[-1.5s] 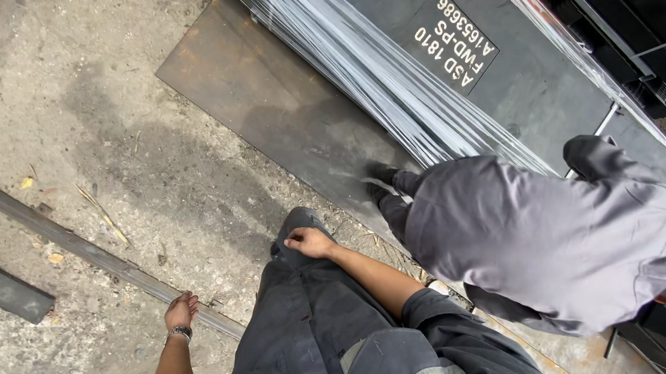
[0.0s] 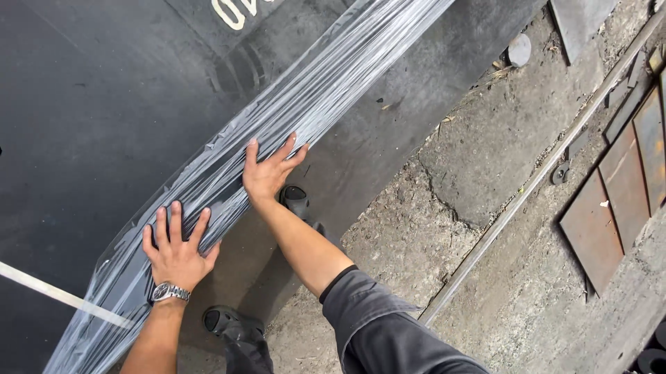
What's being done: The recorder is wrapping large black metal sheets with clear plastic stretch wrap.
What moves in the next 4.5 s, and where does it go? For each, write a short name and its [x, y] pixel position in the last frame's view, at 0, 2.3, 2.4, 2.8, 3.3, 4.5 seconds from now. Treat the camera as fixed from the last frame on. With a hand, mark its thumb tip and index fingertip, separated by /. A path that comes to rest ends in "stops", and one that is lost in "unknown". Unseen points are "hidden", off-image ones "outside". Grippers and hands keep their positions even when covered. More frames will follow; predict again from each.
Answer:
right hand: [251, 140]/[297, 133] outside outside outside unknown

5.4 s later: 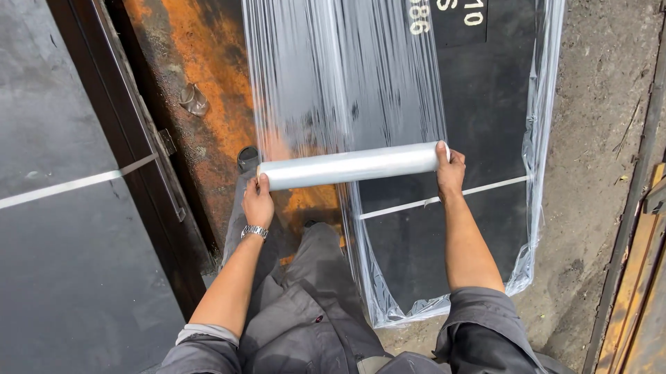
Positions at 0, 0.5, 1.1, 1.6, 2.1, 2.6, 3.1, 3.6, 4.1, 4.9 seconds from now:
roll of clear stretch wrap: [352, 166] [385, 292] [406, 341] [424, 332] [458, 337] [504, 312] [535, 297] [553, 266] [544, 265] [568, 235]
left hand: [262, 175]/[259, 177] [312, 308]/[309, 302] [345, 347]/[342, 342] [362, 330]/[366, 320] [403, 348]/[408, 337] [466, 338]/[467, 323] [516, 332]/[510, 317] [529, 287]/[522, 273] [561, 259]/[551, 248] [584, 266]/[582, 259]
right hand: [440, 143]/[443, 150] [454, 278]/[451, 275] [462, 337]/[461, 330] [475, 346]/[477, 331] [496, 346]/[505, 343] [532, 309]/[533, 295] [553, 282]/[551, 267] [586, 275]/[578, 263] [544, 294]/[538, 279] [546, 204]/[528, 183]

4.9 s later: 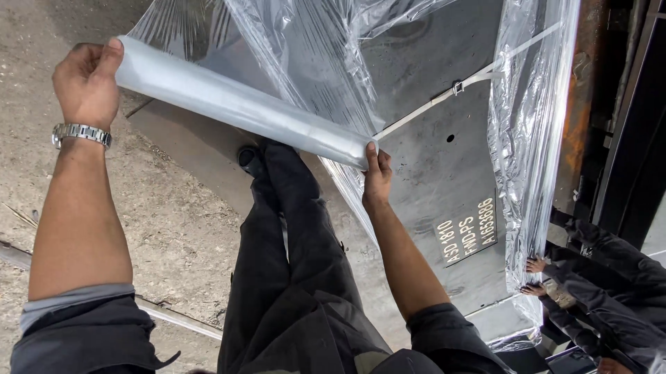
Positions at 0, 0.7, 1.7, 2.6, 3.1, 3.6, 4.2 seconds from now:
roll of clear stretch wrap: [247, 107] [403, 205] [375, 260] [427, 299] [436, 329] [450, 348] [458, 363]
left hand: [113, 41]/[116, 53] [321, 243]/[319, 230] [312, 289]/[307, 282] [374, 321]/[375, 313] [393, 349]/[391, 341] [414, 367]/[412, 358] outside
right hand: [373, 147]/[372, 151] [491, 163]/[496, 166] [444, 228]/[446, 219] [485, 282]/[487, 274] [485, 315]/[486, 306] [494, 334]/[495, 324] [497, 353]/[497, 344]

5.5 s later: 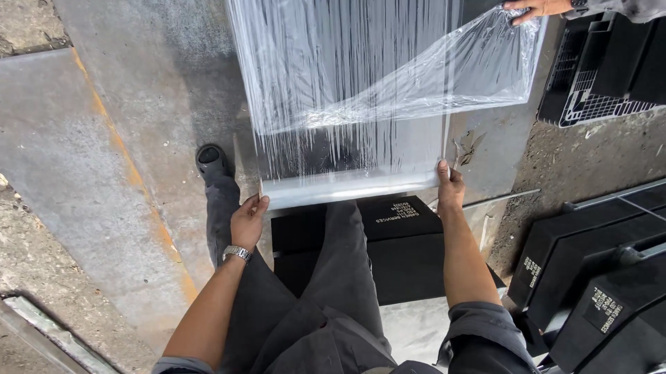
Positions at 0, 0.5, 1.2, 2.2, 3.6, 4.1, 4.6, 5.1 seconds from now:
roll of clear stretch wrap: [352, 189] [346, 181] [344, 153] [362, 158] [367, 155] [401, 168] [414, 91] [410, 82]
left hand: [267, 196]/[263, 192] [269, 188]/[266, 189] [269, 168]/[276, 169] [324, 165]/[319, 169] [356, 143]/[345, 131] [336, 131]/[333, 136] [344, 131]/[345, 143] [345, 131]/[342, 131]
right hand: [442, 162]/[442, 168] [421, 161]/[423, 167] [414, 153]/[403, 150] [366, 165]/[363, 162] [363, 156]/[342, 150] [394, 177]/[372, 160] [419, 101]/[394, 101] [422, 103]/[388, 97]

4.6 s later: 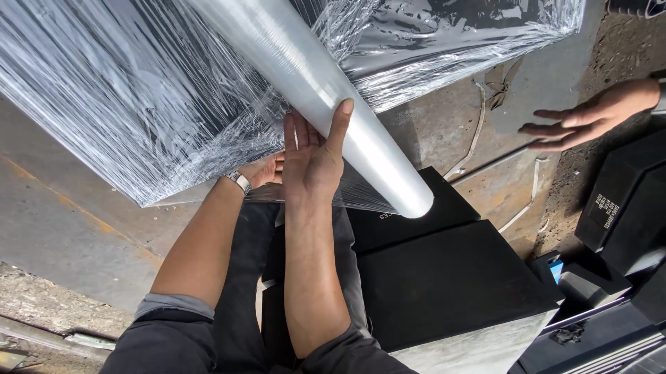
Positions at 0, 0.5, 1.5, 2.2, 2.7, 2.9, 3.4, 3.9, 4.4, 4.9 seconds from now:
roll of clear stretch wrap: [323, 99] [312, 81] outside outside outside outside hidden hidden hidden hidden
left hand: [283, 140]/[298, 148] [284, 141]/[288, 134] [277, 129]/[294, 124] [298, 144]/[308, 128] [292, 141]/[296, 121] [288, 159]/[305, 142] [312, 171]/[321, 158] [363, 115]/[380, 69] [365, 116]/[379, 74] [365, 118]/[381, 76]
right hand: [346, 109]/[318, 101] [349, 115]/[301, 102] [388, 113]/[394, 107] [393, 110]/[399, 104] [448, 74]/[442, 58] [447, 77]/[439, 60] [446, 81]/[431, 57] [444, 77]/[425, 51] [451, 77]/[427, 57] outside

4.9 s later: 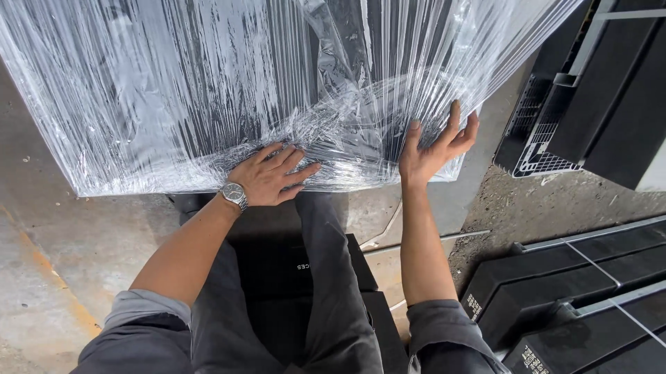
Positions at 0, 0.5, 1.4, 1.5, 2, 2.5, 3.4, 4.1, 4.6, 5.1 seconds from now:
left hand: [300, 189]/[318, 166] [338, 84]/[325, 79] [358, 71]/[356, 19] [352, 72]/[346, 26] [352, 70]/[342, 22] outside outside outside outside unknown
right hand: [414, 118]/[458, 104] [389, 91]/[431, 65] [377, 90]/[422, 57] [377, 91]/[422, 59] outside outside outside outside outside unknown

